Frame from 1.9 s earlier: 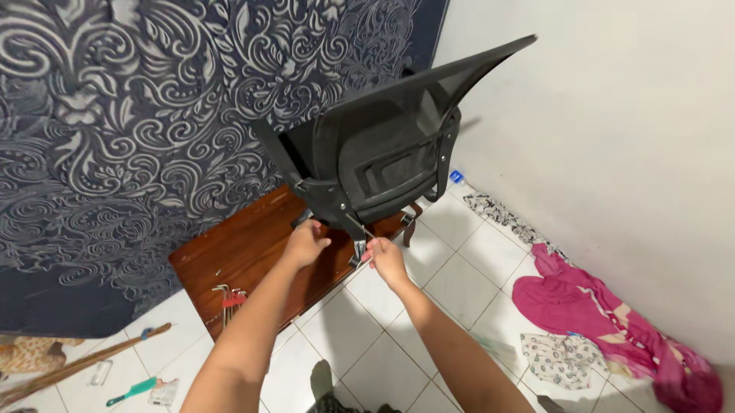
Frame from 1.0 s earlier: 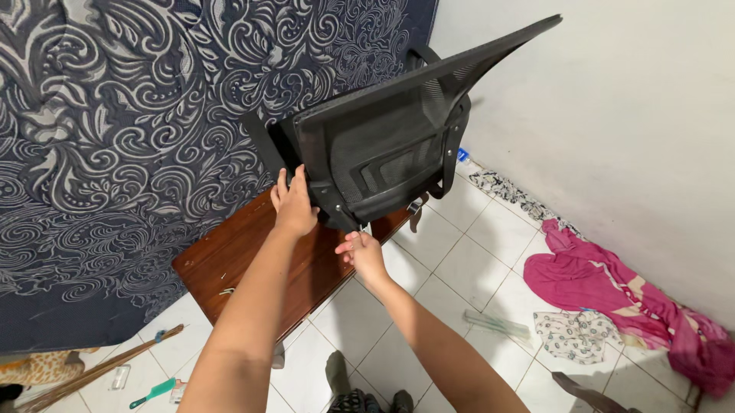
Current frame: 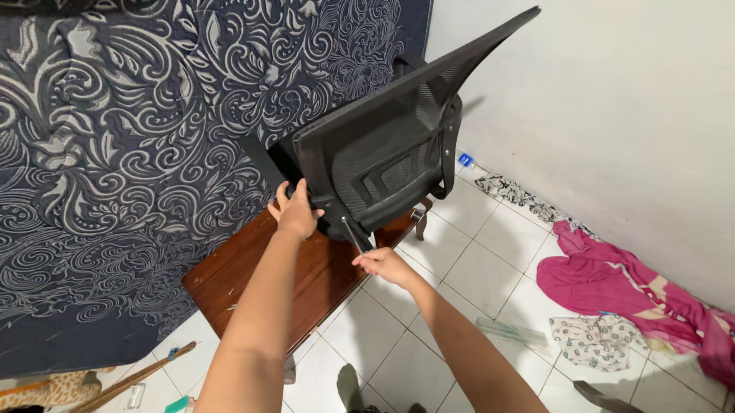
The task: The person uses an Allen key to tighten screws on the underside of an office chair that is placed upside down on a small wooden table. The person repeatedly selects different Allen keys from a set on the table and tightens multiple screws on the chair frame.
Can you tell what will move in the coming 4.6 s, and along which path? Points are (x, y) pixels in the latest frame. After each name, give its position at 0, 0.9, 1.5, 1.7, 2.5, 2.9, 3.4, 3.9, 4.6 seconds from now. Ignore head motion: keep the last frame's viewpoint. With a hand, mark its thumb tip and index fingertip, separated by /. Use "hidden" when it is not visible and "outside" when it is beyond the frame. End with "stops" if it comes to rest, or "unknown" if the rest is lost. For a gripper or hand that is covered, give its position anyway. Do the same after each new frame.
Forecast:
right hand: (362, 261)/(356, 265) (369, 248)/(364, 256) (364, 249)/(363, 234) (363, 245)/(357, 234) (365, 253)/(360, 247) (380, 246)/(368, 253) (372, 246)/(368, 232) (376, 241)/(361, 245) (381, 244)/(368, 247)

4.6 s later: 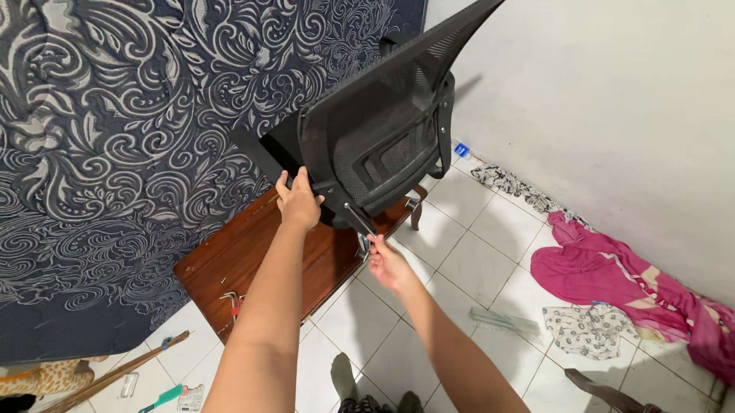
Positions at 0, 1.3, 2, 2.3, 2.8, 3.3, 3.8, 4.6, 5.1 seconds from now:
right hand: (380, 234)/(367, 236) (363, 247)/(362, 241) (378, 236)/(367, 242) (372, 244)/(366, 230) (368, 238)/(356, 241) (364, 242)/(358, 234) (381, 233)/(364, 233) (372, 234)/(356, 242) (362, 244)/(356, 240)

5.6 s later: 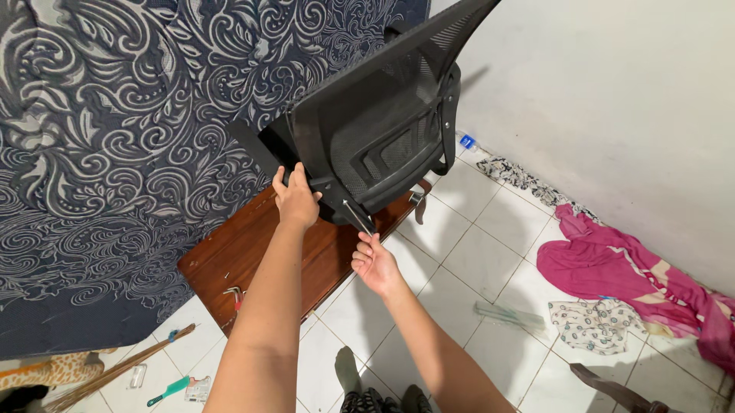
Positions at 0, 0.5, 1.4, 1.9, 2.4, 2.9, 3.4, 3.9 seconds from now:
right hand: (376, 234)/(362, 238) (361, 244)/(355, 227) (371, 239)/(370, 232) (379, 235)/(365, 239) (359, 240)/(355, 227) stops

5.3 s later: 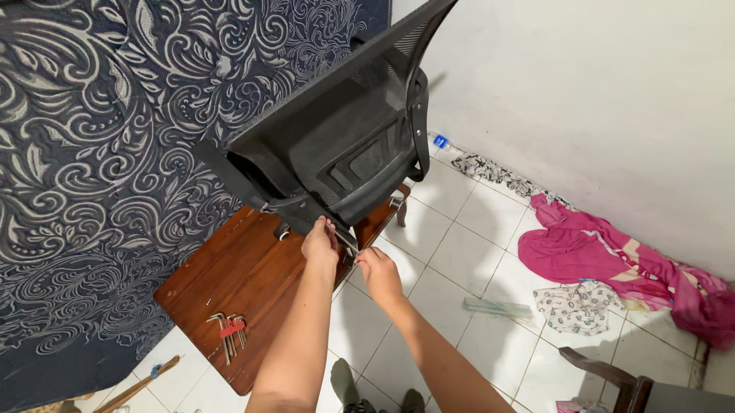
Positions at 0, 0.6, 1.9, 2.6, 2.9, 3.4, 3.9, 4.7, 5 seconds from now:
silver Allen key: (347, 243) (368, 257) (225, 299) (244, 297) (270, 299) (254, 293) (176, 305) (302, 347) (438, 317)
small silver screw: (328, 226) (320, 225) (158, 348) (207, 322) (230, 308) hidden hidden hidden (211, 308)
left hand: (322, 217)/(324, 221) (313, 218)/(314, 221) (157, 355)/(161, 347) (209, 326)/(207, 325) (231, 310)/(231, 310) (223, 309)/(223, 307) (171, 291)/(185, 290) (298, 317)/(304, 320) (429, 293)/(425, 295)
right hand: (360, 261)/(360, 258) (384, 263)/(386, 264) (245, 301)/(249, 302) (249, 298)/(251, 299) (274, 303)/(277, 301) (266, 303)/(268, 302) (184, 329)/(189, 324) (307, 407)/(311, 397) (449, 354)/(439, 349)

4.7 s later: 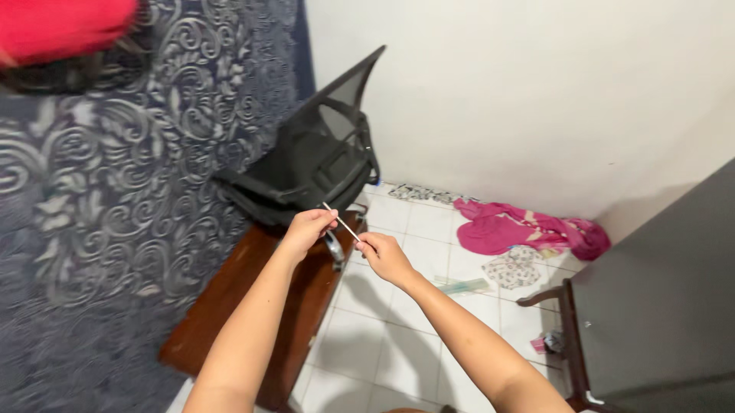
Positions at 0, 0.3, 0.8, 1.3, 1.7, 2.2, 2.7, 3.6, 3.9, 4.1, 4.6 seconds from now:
silver Allen key: (342, 224) (412, 199) (420, 170) (399, 141) (375, 142) (377, 133) (376, 125) stops
left hand: (333, 213)/(336, 221) (402, 189)/(401, 196) (416, 163)/(412, 171) (379, 148)/(368, 149) (372, 144)/(356, 139) (372, 144)/(356, 136) (366, 140)/(351, 136) (360, 143)/(350, 139) (362, 142)/(351, 138) stops
right hand: (358, 244)/(357, 244) (424, 211)/(419, 216) (433, 180)/(429, 189) (412, 148)/(408, 155) (389, 150)/(385, 154) (388, 140)/(385, 145) (388, 132)/(387, 138) (384, 126)/(383, 128) (385, 128)/(380, 133) (384, 131)/(380, 137) (390, 135)/(386, 135)

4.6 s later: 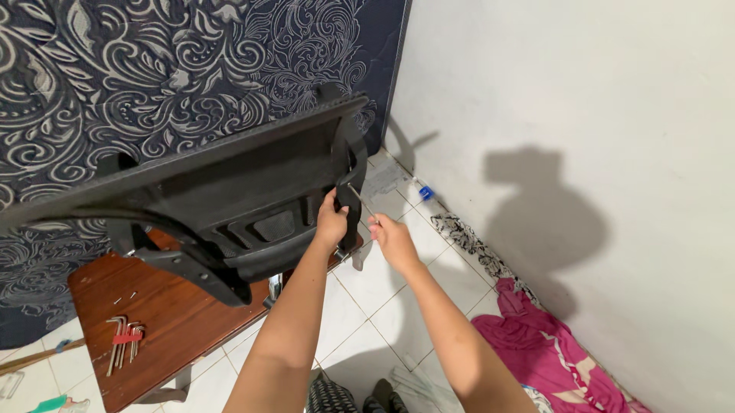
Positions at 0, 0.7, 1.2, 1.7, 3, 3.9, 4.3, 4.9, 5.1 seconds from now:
silver Allen key: (362, 201) (360, 211) stops
right hand: (374, 229)/(372, 223) (377, 226)/(372, 240) (361, 238)/(375, 240) (373, 228)/(364, 240) (377, 236)/(366, 243) (373, 225)/(363, 230) (363, 231)/(362, 214) (364, 232)/(362, 224) (366, 231)/(350, 233)

